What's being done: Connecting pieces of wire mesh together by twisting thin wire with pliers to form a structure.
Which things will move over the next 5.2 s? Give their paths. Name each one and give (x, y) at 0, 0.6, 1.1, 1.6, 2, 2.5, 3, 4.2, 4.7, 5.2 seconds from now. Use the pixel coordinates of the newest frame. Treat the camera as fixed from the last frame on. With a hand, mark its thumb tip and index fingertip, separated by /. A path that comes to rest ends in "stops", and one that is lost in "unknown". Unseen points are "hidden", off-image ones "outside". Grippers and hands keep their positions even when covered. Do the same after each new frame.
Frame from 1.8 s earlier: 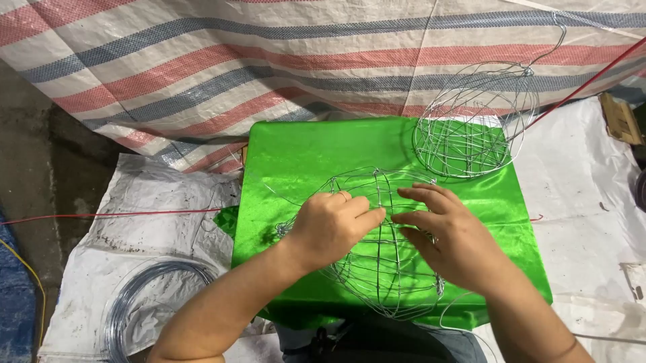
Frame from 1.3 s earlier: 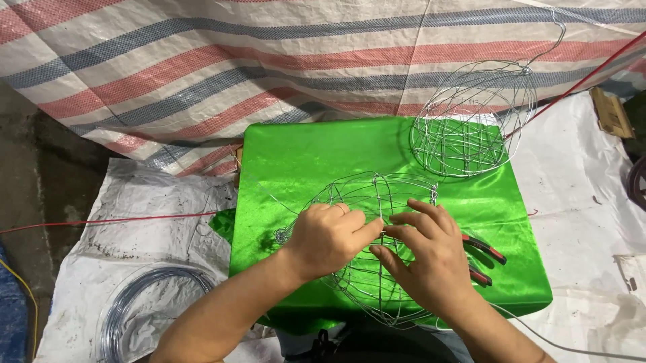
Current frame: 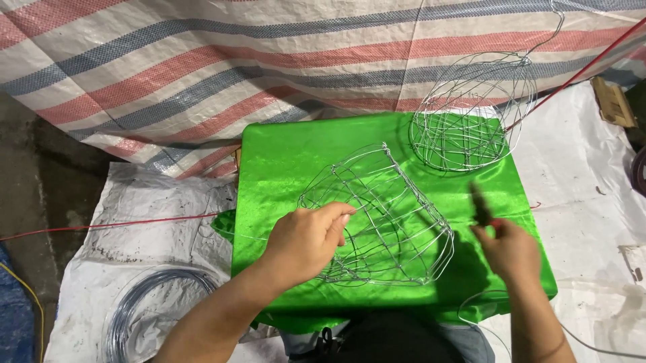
cone-shaped wire mesh cage: (373, 218) (375, 223) (377, 224) (377, 224) (385, 221) (386, 220) (393, 218) (385, 220) stops
red and black pliers: (487, 222) (405, 299) (420, 288) (425, 284) (428, 278) (429, 260) (441, 270) (476, 242) stops
left hand: (344, 221)/(353, 212) (360, 223)/(361, 214) (366, 232)/(355, 234) (377, 235)/(361, 237) (383, 244)/(370, 194) (392, 242)/(376, 184) (373, 237)/(385, 189) (399, 232)/(391, 225) (397, 235)/(388, 227) (397, 241)/(386, 236)
right hand: (475, 230)/(491, 233) (402, 311)/(377, 294) (413, 294)/(396, 288) (412, 278)/(407, 288) (411, 274)/(410, 279) (416, 264)/(424, 269) (444, 288)/(449, 289) (479, 253)/(481, 253) (478, 260)/(477, 254) (482, 260)/(480, 257)

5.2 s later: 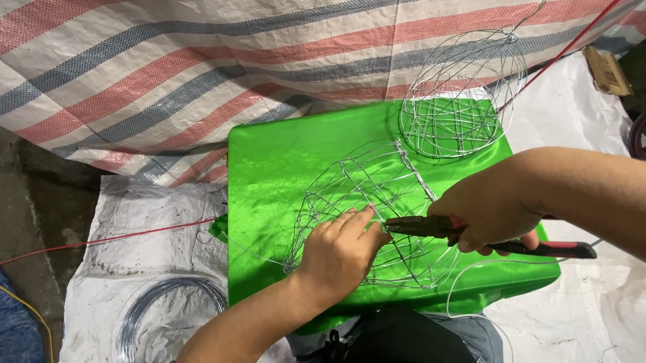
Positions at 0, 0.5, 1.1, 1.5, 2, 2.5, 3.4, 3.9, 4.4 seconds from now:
cone-shaped wire mesh cage: (369, 218) (367, 220) (374, 228) (376, 233) (376, 233) (373, 233) (378, 223) (392, 218) (392, 217)
red and black pliers: (464, 233) (460, 237) (469, 241) (467, 250) (459, 250) (461, 259) (459, 310) (420, 298) (425, 297)
left hand: (384, 233)/(372, 229) (369, 218)/(366, 209) (362, 221)/(369, 214) (362, 231)/(372, 233) (371, 237)/(367, 236) (368, 228)/(372, 230) (369, 230)/(375, 205) (398, 258)/(397, 227) (399, 263)/(393, 236)
right hand: (470, 247)/(469, 244) (471, 251)/(471, 249) (467, 255)/(465, 255) (461, 266)/(461, 269) (449, 268)/(460, 272) (455, 275)/(465, 276) (458, 322)/(428, 298) (414, 315)/(398, 281) (415, 316)/(402, 283)

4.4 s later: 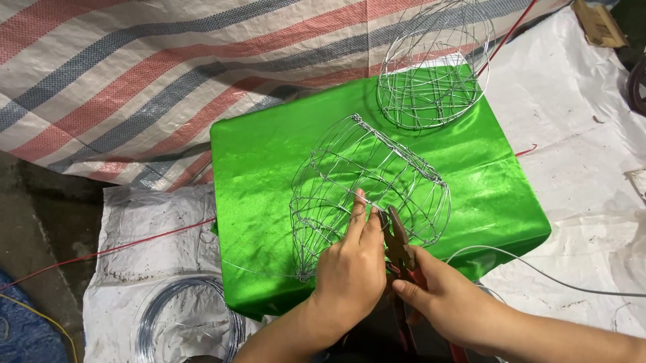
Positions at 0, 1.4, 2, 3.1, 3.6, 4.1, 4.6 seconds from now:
red and black pliers: (408, 270) (419, 270) (407, 269) (402, 269) (401, 273) (400, 272) (395, 276)
left hand: (376, 239)/(369, 213) (370, 232)/(372, 208) (362, 228)/(368, 207) (359, 228)/(358, 231) (360, 229)/(361, 230) (357, 228)/(361, 228) (355, 238)/(359, 221)
right hand: (398, 289)/(386, 259) (412, 285)/(400, 277) (399, 282)/(386, 264) (393, 282)/(383, 265) (394, 284)/(380, 265) (389, 283)/(380, 264) (388, 289)/(379, 271)

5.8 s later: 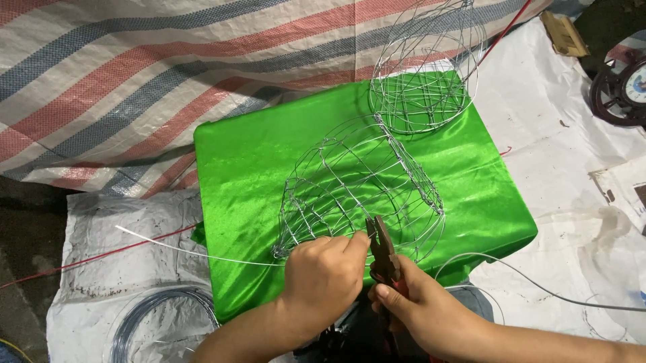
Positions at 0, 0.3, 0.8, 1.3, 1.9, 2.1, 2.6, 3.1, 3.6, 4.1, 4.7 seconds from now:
cone-shaped wire mesh cage: (359, 196) (360, 197) (359, 198) (360, 203) (359, 199) (359, 201) (351, 196) (352, 196) (342, 193) (348, 167) (347, 168)
red and black pliers: (391, 278) (388, 279) (388, 281) (436, 290) (479, 184) (463, 180) (445, 171) (449, 167) stops
left hand: (354, 248)/(357, 247) (359, 244)/(354, 251) (356, 247)/(355, 250) (355, 243)/(350, 223) (330, 231)/(337, 216) (328, 234)/(331, 224) (316, 235)/(315, 225) (350, 243)/(350, 228) (393, 233)/(368, 231) (372, 207)/(369, 191) (367, 205)/(354, 191)
right hand: (381, 292)/(372, 276) (382, 295)/(368, 273) (381, 297)/(370, 281) (443, 306)/(409, 278) (483, 169)/(487, 167) (465, 169)/(467, 168) (441, 165)/(464, 154) (433, 190)/(438, 159) (402, 220)/(407, 225) (386, 218)/(388, 222) (385, 228)/(388, 238)

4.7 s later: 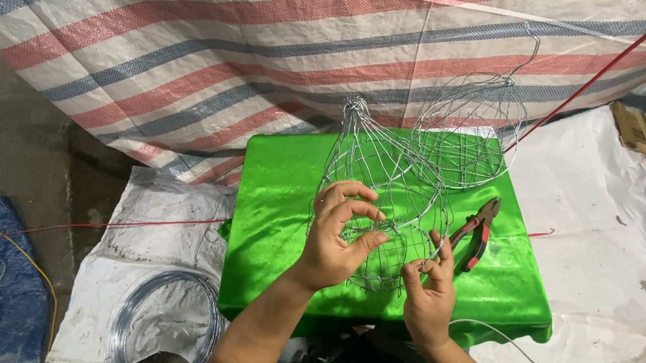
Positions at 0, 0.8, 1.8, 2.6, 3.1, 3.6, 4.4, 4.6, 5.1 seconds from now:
cone-shaped wire mesh cage: (380, 202) (377, 201) (373, 196) (370, 189) (372, 190) (375, 188) (376, 193) stops
left hand: (387, 238)/(378, 223) (387, 232)/(380, 220) (389, 220)/(378, 222) (386, 196)/(377, 200) (380, 189)/(372, 194) (384, 184)/(378, 189) (398, 207)/(385, 212) (397, 214)/(381, 217) (396, 220)/(378, 230)
right hand: (402, 268)/(403, 278) (395, 237)/(407, 218) (392, 247)/(398, 234) (398, 261)/(389, 253) (396, 253)/(389, 246) (397, 261)/(387, 254) (394, 241)/(394, 232) (395, 243)/(389, 229) (452, 173)/(442, 164)

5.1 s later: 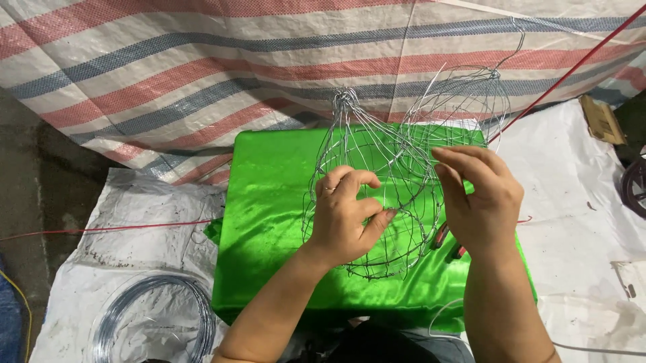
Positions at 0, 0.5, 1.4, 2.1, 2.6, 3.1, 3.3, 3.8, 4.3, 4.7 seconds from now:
left hand: (393, 209)/(375, 220) (393, 208)/(378, 216) (406, 281)/(382, 200) (410, 272)/(398, 211) (408, 260)/(393, 211) (411, 259)/(393, 211) (412, 259)/(392, 211) (411, 244)/(387, 218) (402, 218)/(384, 219) (406, 210)/(389, 216)
right hand: (444, 161)/(435, 152) (395, 134)/(391, 116) (413, 211)/(427, 190) (399, 164)/(410, 166) (402, 190)/(398, 167) (393, 204)/(393, 188) (390, 203)/(392, 190) (400, 232)/(403, 235) (398, 235)/(402, 234) (404, 230)/(409, 220)

